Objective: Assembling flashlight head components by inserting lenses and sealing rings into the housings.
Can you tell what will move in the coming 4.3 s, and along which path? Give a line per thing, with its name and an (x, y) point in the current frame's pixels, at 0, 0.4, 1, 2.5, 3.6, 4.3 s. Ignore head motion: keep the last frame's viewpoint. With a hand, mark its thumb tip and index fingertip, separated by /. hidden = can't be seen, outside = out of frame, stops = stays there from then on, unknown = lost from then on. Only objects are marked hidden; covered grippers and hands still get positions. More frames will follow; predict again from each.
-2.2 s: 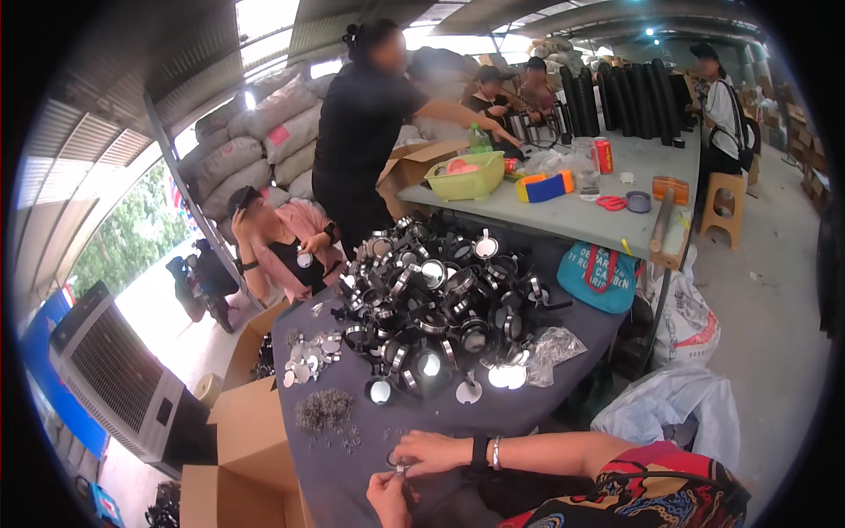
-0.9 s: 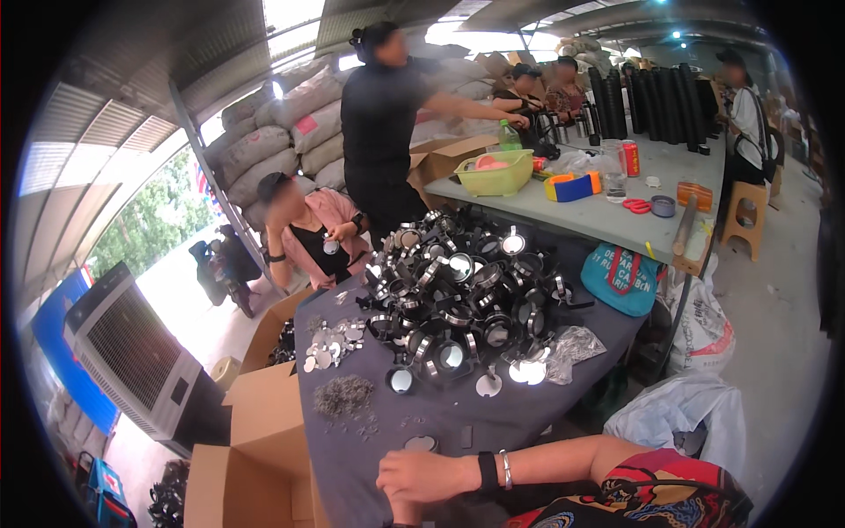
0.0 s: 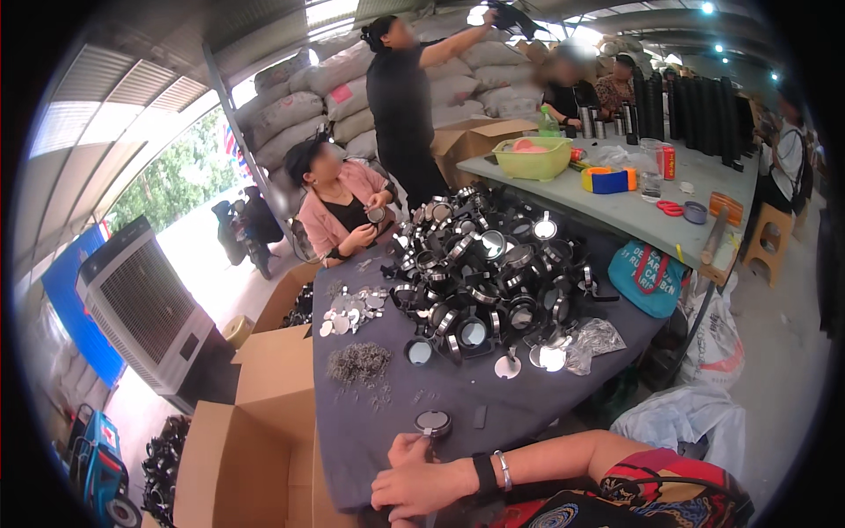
right hand: (393, 521)/(382, 508) outside unknown

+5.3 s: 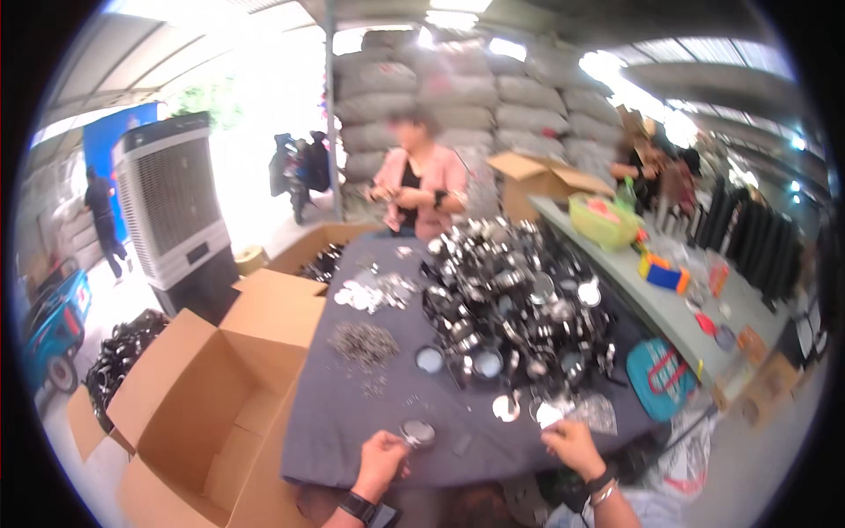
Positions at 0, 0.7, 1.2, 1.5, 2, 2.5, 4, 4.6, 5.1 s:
left hand: (406, 447)/(401, 445) (414, 433)/(412, 434) (411, 434)/(409, 435) (411, 436)/(408, 439) (396, 439)/(392, 439) (401, 439)/(398, 439) (397, 439)/(393, 440) (416, 434)/(413, 434) (414, 430)/(409, 433)
right hand: (545, 437)/(542, 437) (510, 429)/(510, 425) (506, 430)/(507, 426) (507, 435)/(506, 430) (505, 450)/(503, 446) (535, 425)/(535, 418) (561, 422)/(563, 419) (568, 402)/(570, 393) (504, 423)/(502, 413)

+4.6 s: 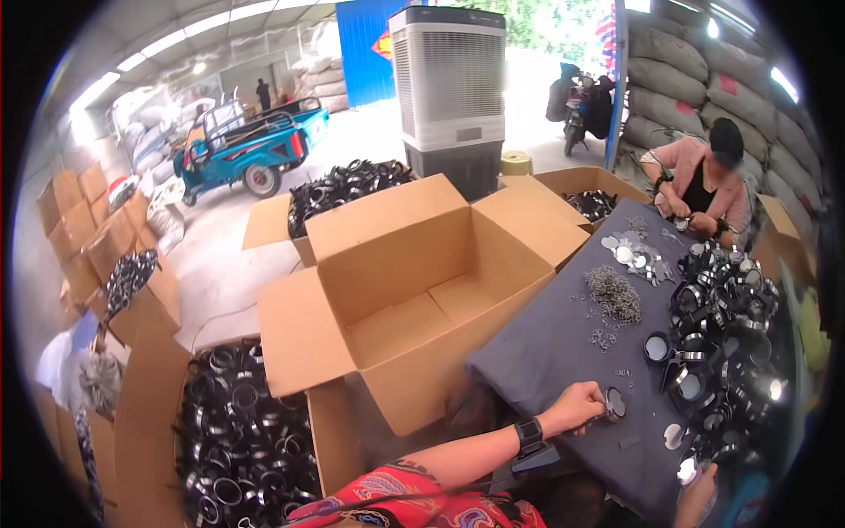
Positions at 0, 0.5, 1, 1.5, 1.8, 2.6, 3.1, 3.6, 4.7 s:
black housing with handle and metal lid: (613, 404) (613, 401) (612, 409) (608, 399) (608, 401) (610, 403) (608, 404) (603, 401) (645, 395)
flat dark rectangular tool: (630, 441) (630, 441) (630, 441) hidden hidden (633, 439) (613, 424) (611, 409) (660, 407)
right hand: (699, 477)/(706, 472) (664, 453)/(669, 443) (651, 455)/(653, 449) (616, 422)/(614, 420) (605, 421)/(603, 420) (624, 446)/(641, 445) (609, 430)/(616, 425) (604, 414)/(613, 402) (658, 405)/(659, 402)

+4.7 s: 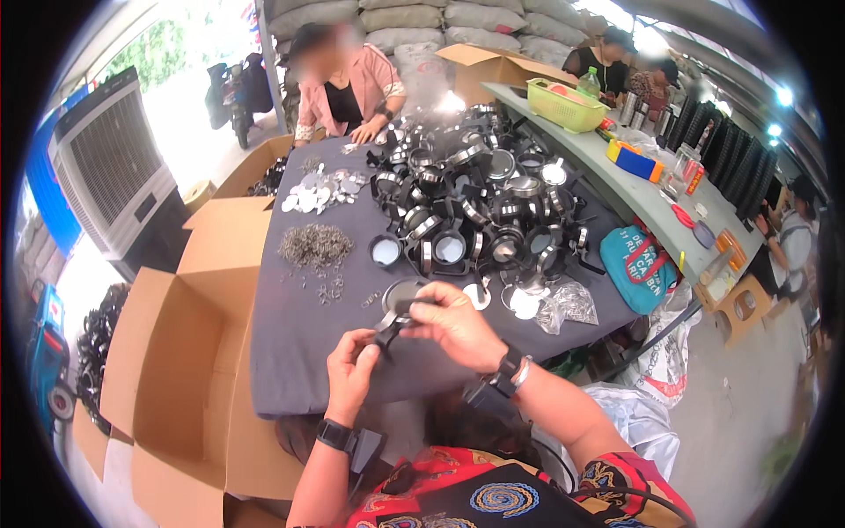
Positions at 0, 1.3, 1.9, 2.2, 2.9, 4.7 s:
flat dark rectangular tool: (422, 302) (440, 344) (443, 345) (438, 344) (434, 348) hidden
open black ring housing with handle: hidden hidden hidden hidden (192, 489) (361, 342)
left hand: (377, 348)/(373, 341) (207, 525)/(205, 526) outside outside (170, 476)/(171, 472) (374, 366)/(362, 339)
right hand: (417, 305)/(415, 302) (436, 329)/(438, 326) (440, 333)/(442, 330) (436, 329)/(439, 331) (437, 328)/(440, 331) (380, 306)/(377, 304)

